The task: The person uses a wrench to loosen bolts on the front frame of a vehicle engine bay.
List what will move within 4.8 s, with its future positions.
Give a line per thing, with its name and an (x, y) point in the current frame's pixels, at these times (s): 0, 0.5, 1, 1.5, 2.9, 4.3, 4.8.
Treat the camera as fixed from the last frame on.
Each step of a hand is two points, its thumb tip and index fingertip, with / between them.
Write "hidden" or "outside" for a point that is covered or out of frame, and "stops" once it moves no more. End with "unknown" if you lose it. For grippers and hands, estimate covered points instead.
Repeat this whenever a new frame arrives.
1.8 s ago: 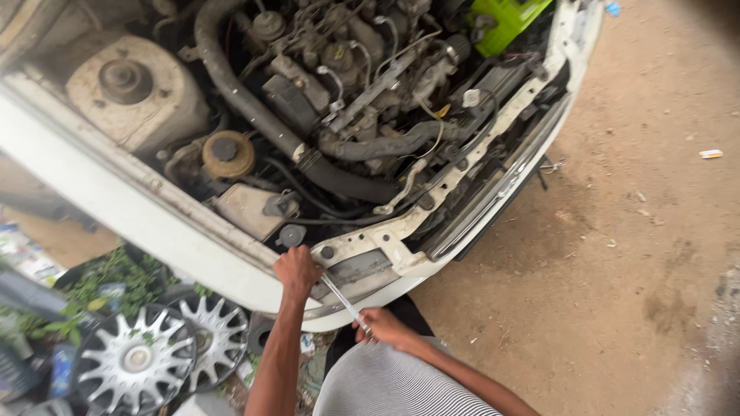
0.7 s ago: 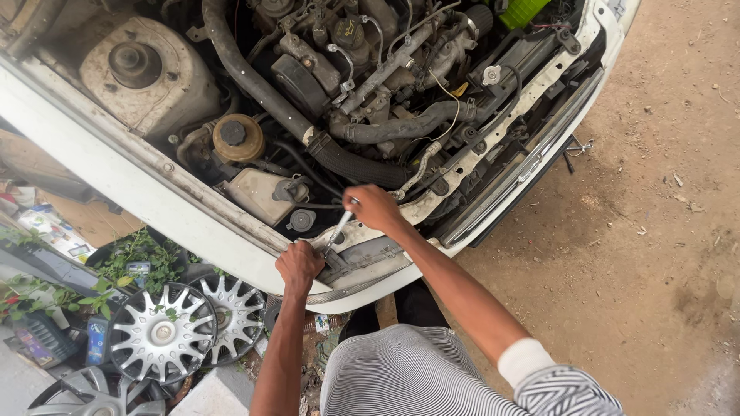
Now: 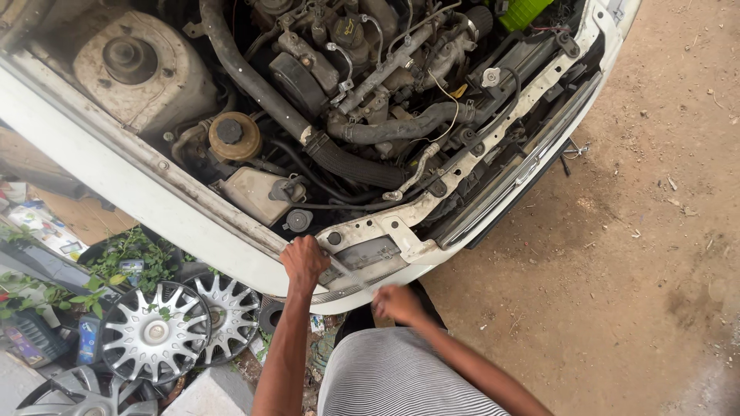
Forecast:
silver metal wrench: (353, 277) (311, 291) (312, 293) (318, 289) (327, 292) (354, 233) (361, 256)
left hand: (316, 255)/(312, 254) (324, 250)/(309, 246) (325, 251)/(308, 249) (327, 250)/(313, 250) (326, 327)/(335, 333) (385, 221)/(389, 215) (407, 264)/(409, 258)
right hand: (377, 295)/(375, 303) (283, 324)/(286, 321) (322, 314)/(323, 317) (321, 279)/(323, 278) (326, 254)/(329, 254) (322, 255)/(324, 269) (327, 271)/(336, 286)

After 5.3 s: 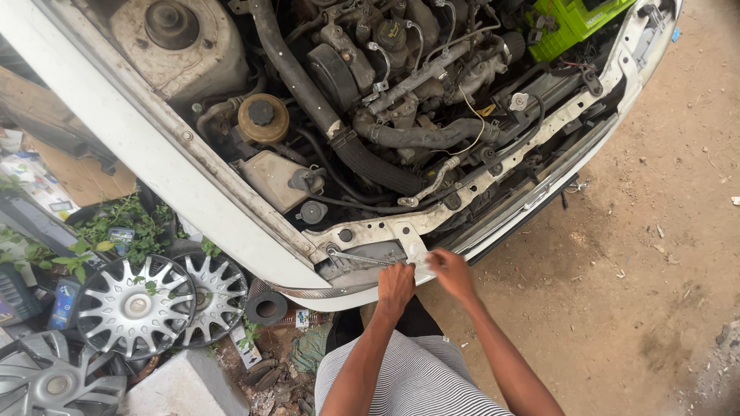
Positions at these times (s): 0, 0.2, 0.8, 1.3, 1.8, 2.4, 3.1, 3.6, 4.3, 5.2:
silver metal wrench: (369, 260) (366, 260) (353, 274) (352, 275) (353, 273) (330, 298) (335, 298) (338, 290) (309, 287) (344, 239)
left hand: (410, 276)/(409, 273) (408, 285)/(406, 274) (329, 252)/(324, 252) (331, 250)/(328, 249) (331, 252)/(323, 255) (332, 253)/(322, 253) (333, 248)/(324, 255) (321, 311)/(314, 315) (288, 309)/(286, 313) (355, 179)/(349, 179)
right hand: (427, 258)/(427, 259) (375, 265)/(379, 262) (361, 284)/(358, 294) (360, 283)/(358, 291) (363, 283)/(361, 293) (334, 299)/(335, 302) (336, 249)/(334, 246) (340, 251)/(337, 247) (340, 251)/(344, 249) (334, 254)/(343, 261)

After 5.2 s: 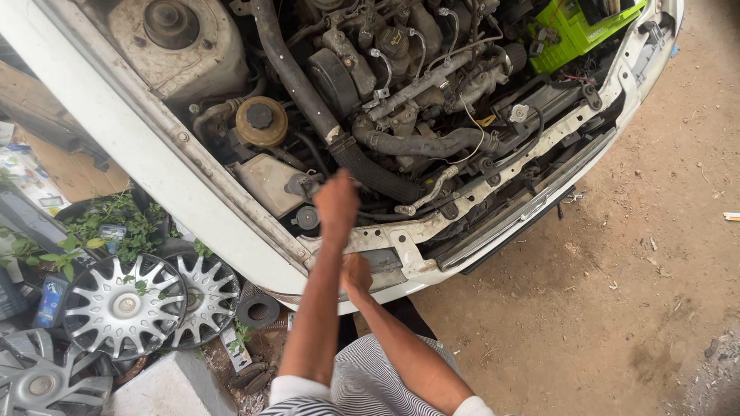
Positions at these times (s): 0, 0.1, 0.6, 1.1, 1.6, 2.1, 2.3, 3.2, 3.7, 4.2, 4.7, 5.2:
silver metal wrench: (340, 245) (344, 240) (361, 270) (322, 296) (306, 294) (296, 290) (290, 285) (291, 274) (349, 292) (343, 262) (353, 261) (376, 271)
left hand: (353, 184)/(346, 184) (385, 202)/(380, 199) (400, 300)/(399, 296) (318, 346)/(319, 328) (288, 331)/(279, 321) (272, 320)/(262, 314) (260, 309)/(252, 302) (256, 279)/(253, 280) (356, 326)/(359, 324) (326, 269)/(325, 266) (319, 255)/(317, 251) (327, 256)/(321, 256)
right hand: (329, 260)/(337, 267) (325, 259)/(329, 270) (348, 326)/(358, 329) (366, 282)/(371, 282) (332, 253)/(344, 254) (330, 255)/(340, 251) (330, 254)/(340, 251) (334, 254)/(338, 261) (336, 272)/(336, 274) (345, 262)/(346, 264) (353, 265)/(355, 268) (379, 277)/(375, 275)

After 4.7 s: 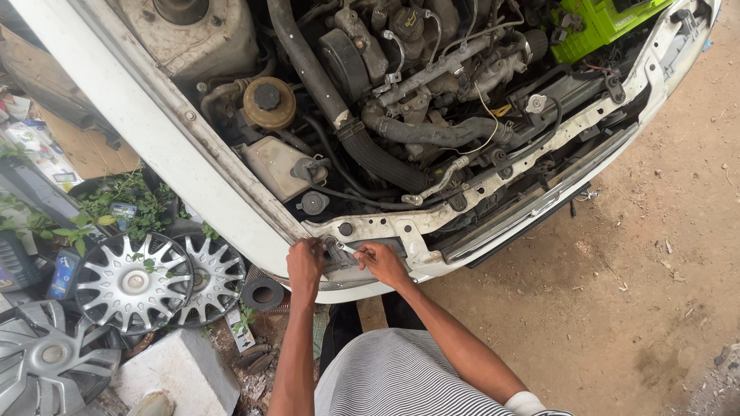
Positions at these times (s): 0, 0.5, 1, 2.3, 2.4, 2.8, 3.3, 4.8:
silver metal wrench: (355, 252) (378, 263) (354, 254) (351, 261) (351, 260) (329, 287) (333, 287) (360, 247)
left hand: (321, 245)/(319, 241) (329, 246)/(323, 246) (319, 253)/(322, 244) (320, 250)/(322, 242) (322, 250)/(323, 242) (319, 275)/(314, 266) (334, 321)/(331, 308) (341, 270)/(334, 244)
right hand: (356, 256)/(357, 260) (381, 269)/(377, 267) (355, 257)/(354, 259) (358, 264)/(353, 262) (355, 264)/(349, 265) (326, 277)/(323, 276) (329, 277)/(332, 281) (360, 248)/(363, 252)

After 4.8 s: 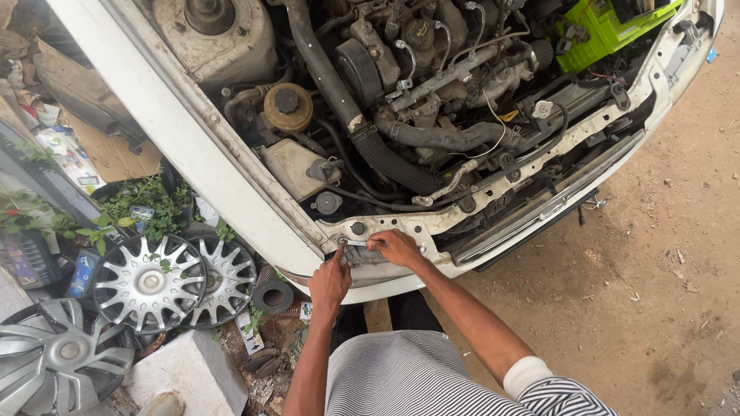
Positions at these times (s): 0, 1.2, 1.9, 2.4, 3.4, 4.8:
silver metal wrench: (368, 244) (355, 259) (357, 259) (359, 258) (363, 241) (368, 247)
left hand: (349, 265)/(342, 240) (339, 278)/(335, 262) (337, 250)/(334, 249) (336, 253)/(333, 251) (332, 251)/(329, 244) (334, 255)/(332, 244)
right hand: (367, 245)/(370, 249) (362, 262)/(357, 266) (362, 263)/(361, 263) (367, 261)/(363, 266) (366, 239)/(371, 248) (367, 249)/(369, 248)

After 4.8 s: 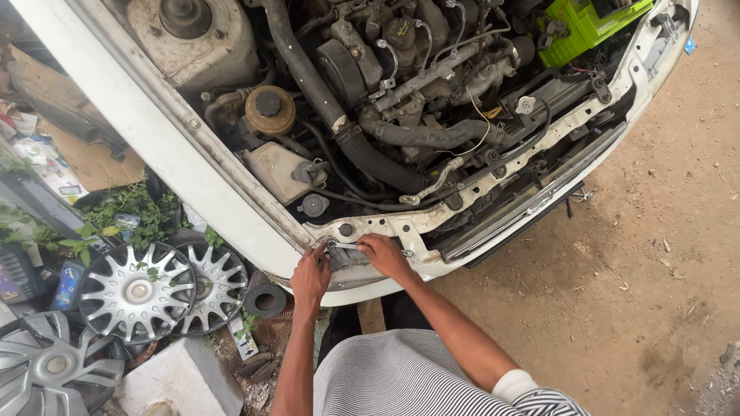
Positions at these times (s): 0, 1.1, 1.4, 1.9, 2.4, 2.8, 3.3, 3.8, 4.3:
silver metal wrench: (361, 247) (354, 264) (355, 263) (361, 250) (350, 265) (359, 253) (360, 249) (361, 242) (359, 241)
right hand: (359, 249)/(362, 248) (373, 276)/(370, 283) (361, 268)/(363, 274) (371, 253)/(377, 253) (360, 275)/(361, 284) (364, 255)/(370, 259) (367, 253)/(374, 255) (367, 245)/(376, 245) (367, 243)/(374, 243)

